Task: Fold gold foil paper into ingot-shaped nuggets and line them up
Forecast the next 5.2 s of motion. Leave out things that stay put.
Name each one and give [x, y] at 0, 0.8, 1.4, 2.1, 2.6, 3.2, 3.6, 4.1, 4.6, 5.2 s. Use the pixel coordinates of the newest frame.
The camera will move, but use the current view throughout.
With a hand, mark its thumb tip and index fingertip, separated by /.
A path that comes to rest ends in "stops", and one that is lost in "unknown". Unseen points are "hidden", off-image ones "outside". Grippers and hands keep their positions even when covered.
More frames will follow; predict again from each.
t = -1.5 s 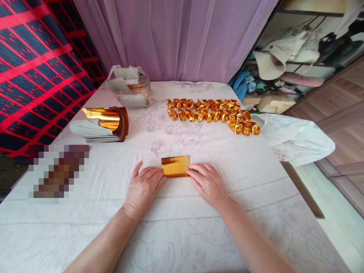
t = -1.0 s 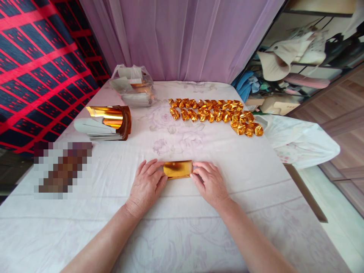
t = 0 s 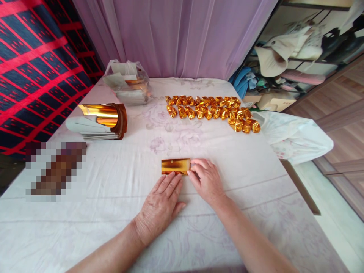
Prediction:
right hand: [190, 171]/[190, 174] [190, 171]/[191, 174] [190, 170]/[191, 174] [190, 170]/[192, 174] [190, 170]/[192, 172] [196, 169]/[194, 170] [192, 181]/[186, 174] [192, 180]/[186, 174] [191, 182]/[184, 175] [195, 182]/[190, 173]

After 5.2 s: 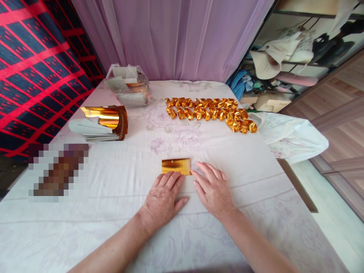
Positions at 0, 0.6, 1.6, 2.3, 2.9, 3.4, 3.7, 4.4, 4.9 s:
left hand: [187, 198]/[185, 177] [188, 197]/[187, 177] [186, 196]/[183, 176] [178, 196]/[174, 178] [176, 194]/[171, 178] [169, 194]/[165, 178] [166, 191]/[163, 175] [169, 192]/[171, 177] [175, 191]/[177, 176]
right hand: [195, 180]/[190, 171] [186, 188]/[185, 171] [185, 187]/[185, 172] [183, 187]/[184, 171] [177, 188]/[176, 173] [177, 188]/[176, 173] [177, 188]/[176, 173] [176, 193]/[171, 176] [185, 193]/[182, 176]

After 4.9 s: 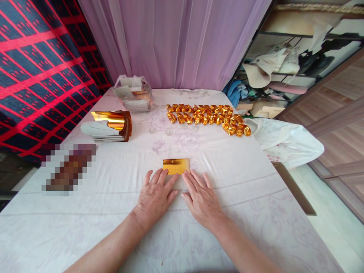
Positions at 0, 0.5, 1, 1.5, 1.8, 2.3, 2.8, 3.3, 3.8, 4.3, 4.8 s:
left hand: [175, 188]/[176, 175] [169, 189]/[170, 176] [166, 188]/[168, 176] [166, 188]/[169, 176] [169, 189]/[170, 176] [168, 188]/[169, 176] [166, 187]/[167, 174] [171, 184]/[172, 176] [171, 194]/[172, 177] [170, 190]/[169, 176] [167, 189]/[168, 176]
right hand: [184, 191]/[181, 175] [184, 191]/[181, 175] [183, 190]/[181, 175] [183, 190]/[181, 178] [182, 189]/[180, 176] [178, 187]/[179, 174] [182, 187]/[183, 174] [183, 187]/[183, 175] [185, 186]/[183, 175] [191, 170]/[191, 162] [189, 171]/[188, 165]

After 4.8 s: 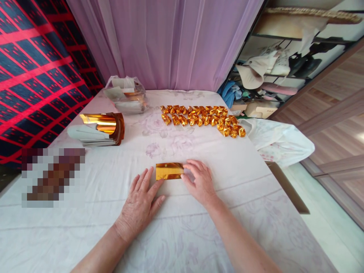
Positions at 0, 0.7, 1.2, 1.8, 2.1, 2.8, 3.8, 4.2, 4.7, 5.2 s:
gold foil paper sheet: [169, 171] [170, 172] [171, 171] [175, 178] [175, 177] [175, 177] [172, 171] stops
left hand: [162, 195]/[162, 180] [161, 194]/[162, 179] [155, 185]/[156, 169] [157, 187]/[156, 171] [167, 197]/[169, 179] [168, 198]/[168, 180] [167, 198]/[168, 176] [170, 202]/[171, 178] [179, 216]/[178, 187] [181, 218]/[177, 186]
right hand: [184, 174]/[183, 168] [187, 174]/[184, 170] [188, 176]/[187, 176] [190, 174]/[187, 172] [189, 172]/[184, 167] [196, 180]/[186, 175] [186, 178]/[184, 180] [185, 176]/[188, 181] stops

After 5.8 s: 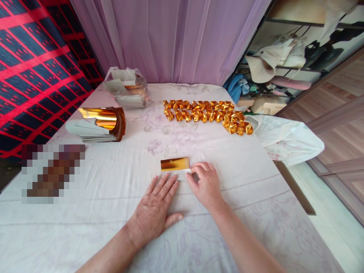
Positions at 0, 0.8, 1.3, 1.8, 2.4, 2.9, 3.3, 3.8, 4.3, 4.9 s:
left hand: [183, 217]/[179, 184] [182, 215]/[179, 183] [182, 214]/[179, 182] [183, 213]/[178, 181] [183, 212]/[179, 181] [183, 212]/[179, 181] [182, 211]/[179, 181] [183, 211]/[178, 181] [184, 208]/[180, 182] [175, 209]/[172, 184]
right hand: [188, 173]/[190, 175] [188, 172]/[190, 170] [188, 172]/[189, 171] [188, 173]/[189, 172] [182, 176]/[189, 171] [186, 175]/[189, 171] [194, 175]/[190, 172] [186, 175]/[180, 175] stops

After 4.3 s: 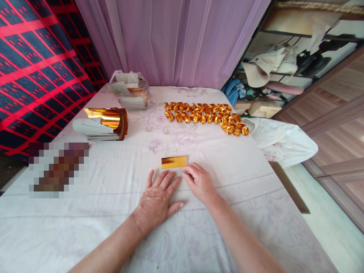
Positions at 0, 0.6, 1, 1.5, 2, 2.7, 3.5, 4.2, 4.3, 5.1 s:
left hand: [184, 203]/[180, 179] [176, 204]/[172, 181] [169, 203]/[167, 181] [165, 193]/[161, 179] [176, 201]/[174, 177] [177, 199]/[175, 179] [169, 197]/[168, 178] [184, 194]/[186, 179] [184, 192]/[183, 176] [167, 184]/[166, 178]
right hand: [186, 173]/[180, 173] [186, 173]/[181, 173] [186, 173]/[181, 173] [180, 175]/[181, 174] [179, 176]/[181, 173] [192, 173]/[185, 172] [191, 186]/[186, 177] [190, 185]/[185, 177] [190, 185]/[186, 177] [189, 171]/[186, 163]

